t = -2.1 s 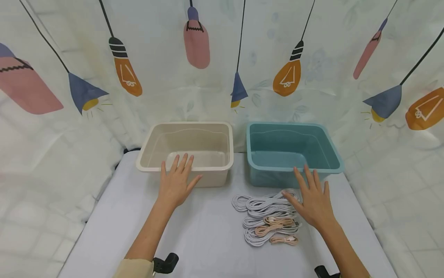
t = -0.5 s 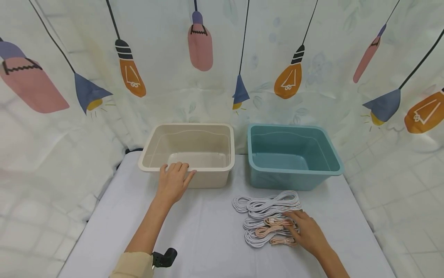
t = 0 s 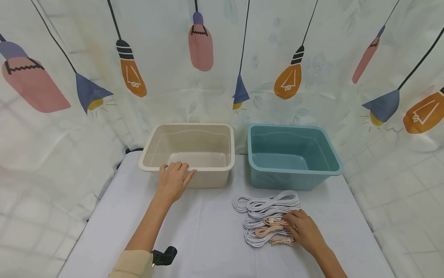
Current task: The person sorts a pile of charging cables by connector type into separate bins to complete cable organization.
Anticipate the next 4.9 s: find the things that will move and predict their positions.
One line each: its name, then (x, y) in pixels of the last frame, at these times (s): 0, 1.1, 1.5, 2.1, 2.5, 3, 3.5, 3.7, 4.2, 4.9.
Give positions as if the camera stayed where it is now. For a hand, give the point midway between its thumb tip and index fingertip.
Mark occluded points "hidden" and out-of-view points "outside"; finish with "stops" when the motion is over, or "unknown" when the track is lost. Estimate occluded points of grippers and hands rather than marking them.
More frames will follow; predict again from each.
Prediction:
coiled pink charging cable: (277, 222) (277, 219) (276, 214) (272, 206) (268, 199) (261, 190) (255, 181) (253, 178) (250, 170) (246, 160)
right hand: (278, 226) (279, 222) (277, 218) (272, 210) (267, 203) (261, 194) (255, 185) (253, 182) (249, 173) (245, 164)

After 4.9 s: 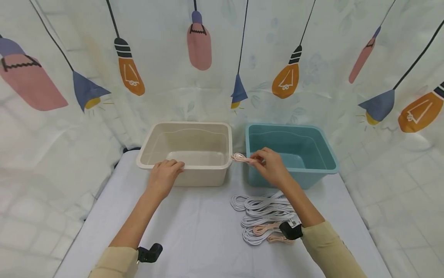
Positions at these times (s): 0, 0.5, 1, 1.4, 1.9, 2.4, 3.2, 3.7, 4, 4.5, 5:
coiled pink charging cable: (245, 159) (236, 150) (230, 143) (224, 137) (220, 132) (217, 132) (204, 157) stops
right hand: (243, 163) (235, 154) (228, 147) (222, 141) (216, 136) (212, 135) (216, 132) (223, 135) (227, 140) (233, 152) (240, 166)

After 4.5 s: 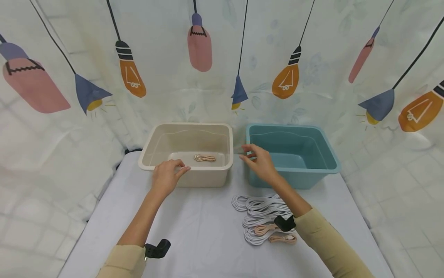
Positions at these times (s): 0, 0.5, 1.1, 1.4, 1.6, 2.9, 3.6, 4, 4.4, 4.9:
coiled pink charging cable: (268, 229) (268, 229) (268, 229) (268, 229) (268, 229) (268, 228) (268, 228) (267, 224) (263, 217) (252, 204)
right hand: (234, 152) (241, 166) (248, 186) (254, 195) (256, 200) (264, 229) (265, 229) (264, 226) (260, 219) (250, 206)

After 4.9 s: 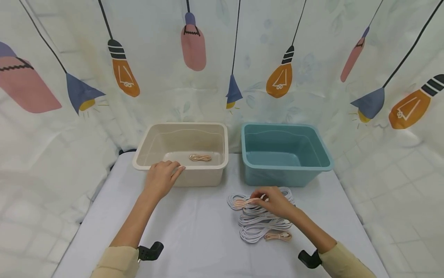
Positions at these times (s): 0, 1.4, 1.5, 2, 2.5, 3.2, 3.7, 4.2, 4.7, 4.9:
coiled pink charging cable: (246, 202) (227, 163) (226, 161) (222, 148) (218, 140) (213, 132) (211, 128) (206, 126) (200, 158) (200, 158)
right hand: (245, 204) (226, 165) (225, 162) (222, 150) (219, 143) (212, 135) (210, 132) (206, 130) stops

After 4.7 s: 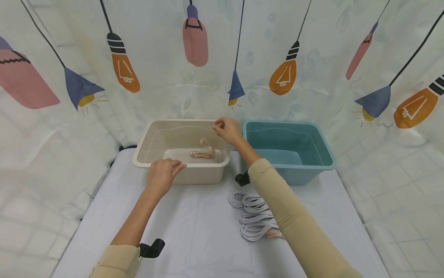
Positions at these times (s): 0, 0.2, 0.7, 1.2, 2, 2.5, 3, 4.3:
right hand: (206, 126) (207, 126) (213, 130) (220, 137) (229, 159) (241, 179) (252, 197) (268, 238)

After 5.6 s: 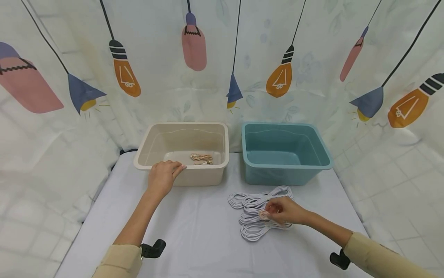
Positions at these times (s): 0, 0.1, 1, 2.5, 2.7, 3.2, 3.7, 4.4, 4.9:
coiled pink charging cable: (268, 214) (267, 211) (254, 187) (230, 150) (227, 145) (225, 139) (218, 135) (215, 140) (215, 140)
right hand: (261, 218) (259, 215) (246, 189) (221, 149) (219, 145) (214, 138) (206, 132) stops

